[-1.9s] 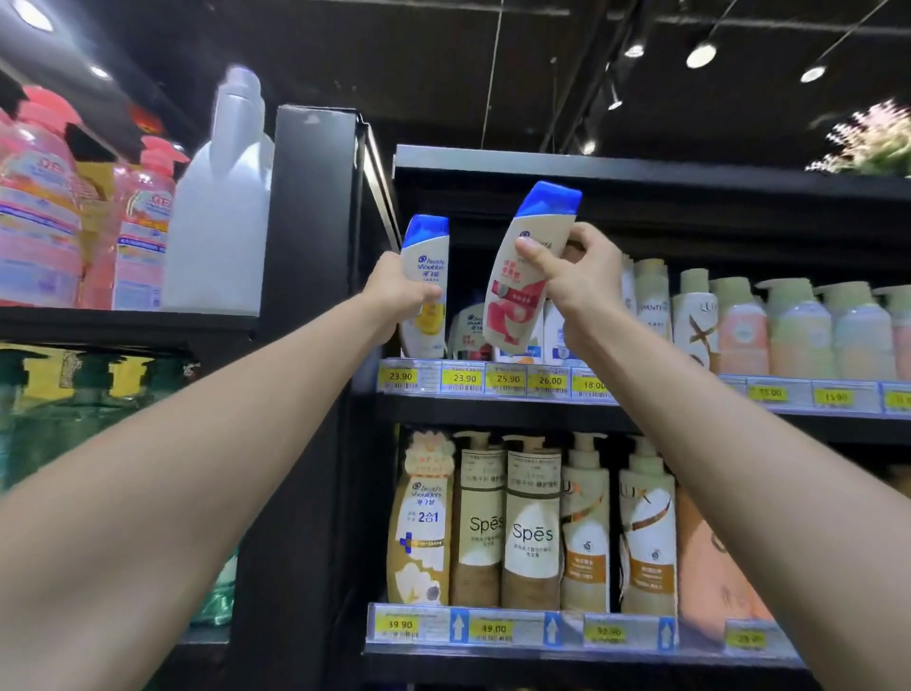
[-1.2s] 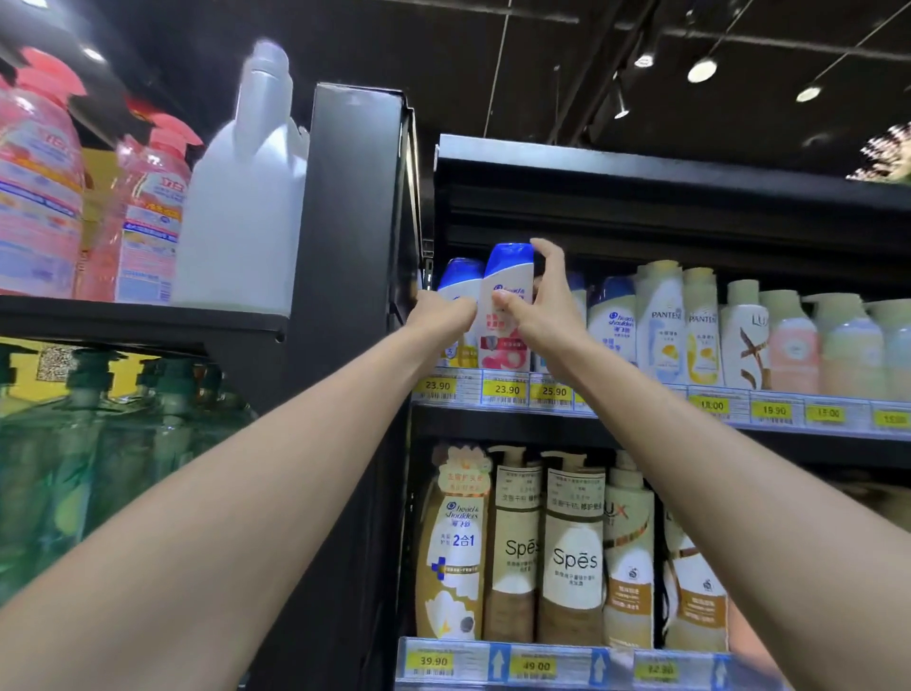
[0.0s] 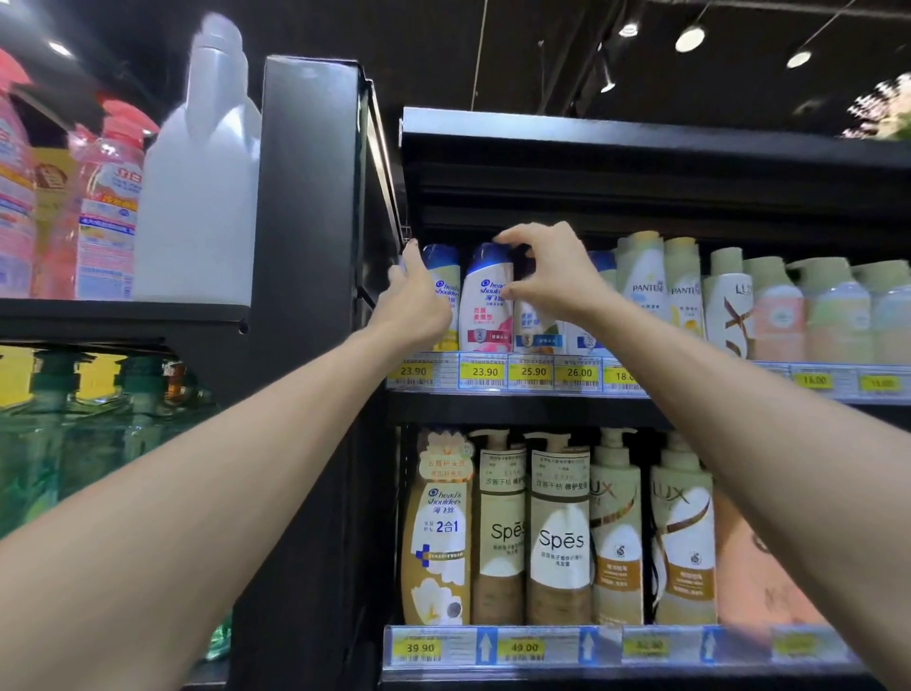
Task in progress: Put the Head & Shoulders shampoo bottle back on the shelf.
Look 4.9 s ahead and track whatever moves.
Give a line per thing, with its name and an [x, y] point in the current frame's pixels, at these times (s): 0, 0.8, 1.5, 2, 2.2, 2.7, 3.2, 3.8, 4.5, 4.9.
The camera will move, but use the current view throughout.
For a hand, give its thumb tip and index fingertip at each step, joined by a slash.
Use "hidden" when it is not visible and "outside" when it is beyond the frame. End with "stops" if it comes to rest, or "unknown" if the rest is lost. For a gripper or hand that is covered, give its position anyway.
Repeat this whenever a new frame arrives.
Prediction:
left hand: [440, 300]/[411, 238] [453, 285]/[417, 236] [487, 266]/[462, 223] [450, 257]/[449, 225] [463, 261]/[459, 232] [543, 258]/[530, 228] [570, 260]/[541, 252] [565, 254]/[540, 253] [623, 281]/[600, 248] [624, 275]/[601, 249]
right hand: [498, 293]/[498, 233] [524, 278]/[524, 231] [527, 284]/[522, 242] [541, 286]/[538, 231] [580, 269]/[572, 224] [605, 283]/[582, 249] [596, 265]/[589, 246] [623, 245]/[618, 219] [664, 275]/[669, 241] [671, 262]/[676, 241]

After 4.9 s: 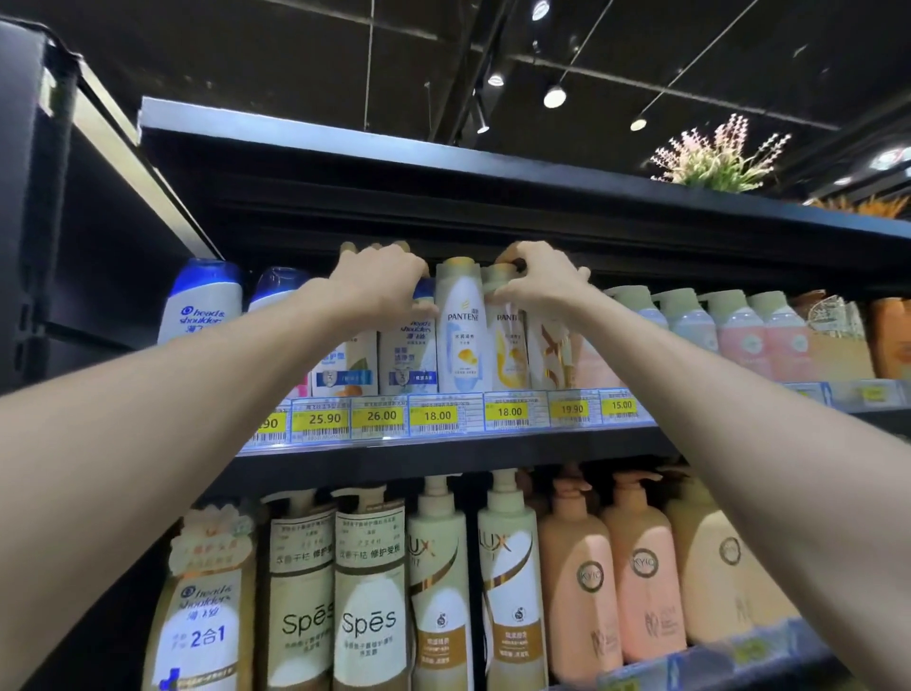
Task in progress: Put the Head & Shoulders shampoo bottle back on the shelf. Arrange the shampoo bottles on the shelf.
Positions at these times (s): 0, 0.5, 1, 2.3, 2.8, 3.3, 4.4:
left hand: [443, 302]/[424, 275] [439, 286]/[423, 275] [436, 274]/[427, 271] [437, 282]/[411, 297] [187, 672]/[176, 565] [390, 646]/[383, 556] [475, 552]/[435, 506]
right hand: [491, 289]/[497, 268] [519, 271]/[514, 247] [530, 300]/[532, 278] [518, 289]/[509, 264] [466, 601]/[481, 542] [529, 569]/[546, 511] [626, 519]/[630, 482]

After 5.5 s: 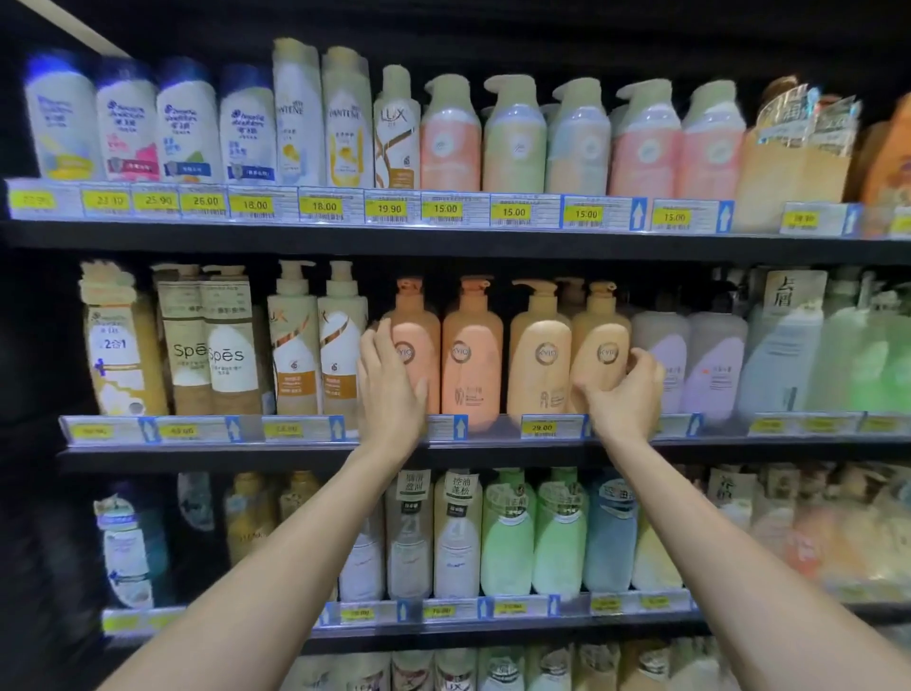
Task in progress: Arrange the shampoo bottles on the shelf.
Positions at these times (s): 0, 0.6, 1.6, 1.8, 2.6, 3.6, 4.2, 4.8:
left hand: [419, 378]/[384, 319] [175, 363]/[163, 328] [141, 370]/[72, 303] [123, 335]/[98, 273] [194, 323]/[180, 287] [168, 354]/[166, 288] [237, 590]/[245, 534] outside/[311, 646]
right hand: [580, 377]/[631, 353] [284, 387]/[281, 365] [207, 353]/[228, 315] [189, 307]/[244, 264] [227, 306]/[247, 287] [239, 393]/[249, 333] [394, 619]/[429, 552] outside/[491, 634]

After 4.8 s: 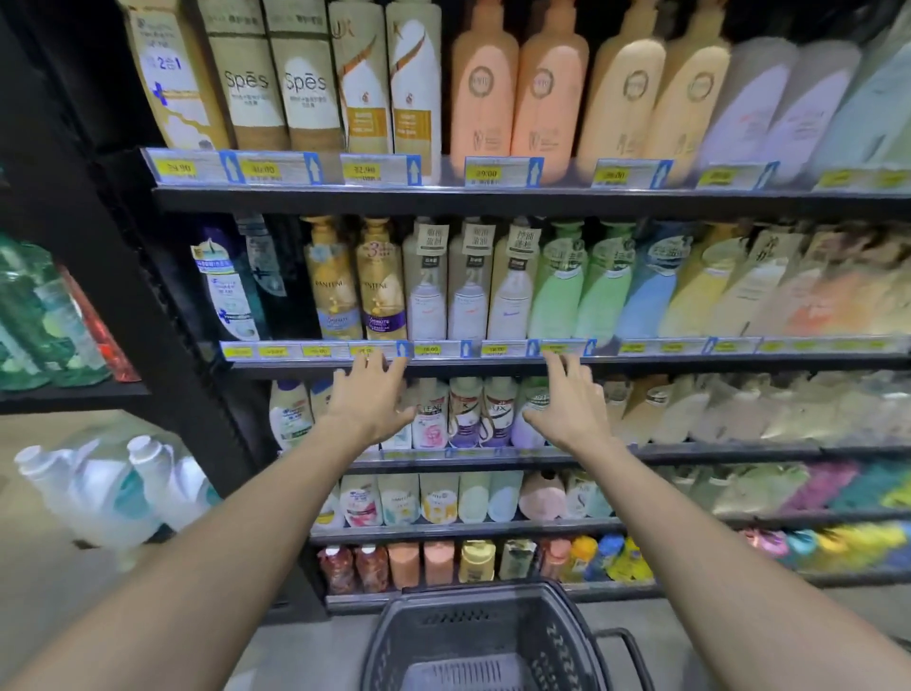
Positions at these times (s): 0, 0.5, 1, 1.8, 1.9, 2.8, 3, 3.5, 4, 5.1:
left hand: [417, 404]/[402, 359] [343, 466]/[330, 426] [316, 446]/[307, 413] [330, 408]/[311, 377] [333, 402]/[310, 370] [323, 408]/[321, 369] [303, 406]/[299, 366] [285, 416]/[290, 385] [310, 427]/[310, 399] [373, 420]/[364, 369]
right hand: [524, 408]/[547, 353] [456, 454]/[478, 406] [366, 459]/[381, 420] [340, 402]/[352, 368] [340, 402]/[355, 369] [341, 401]/[349, 368] [335, 410]/[333, 376] [314, 402]/[308, 371] [412, 422]/[423, 400] [376, 413]/[381, 370]

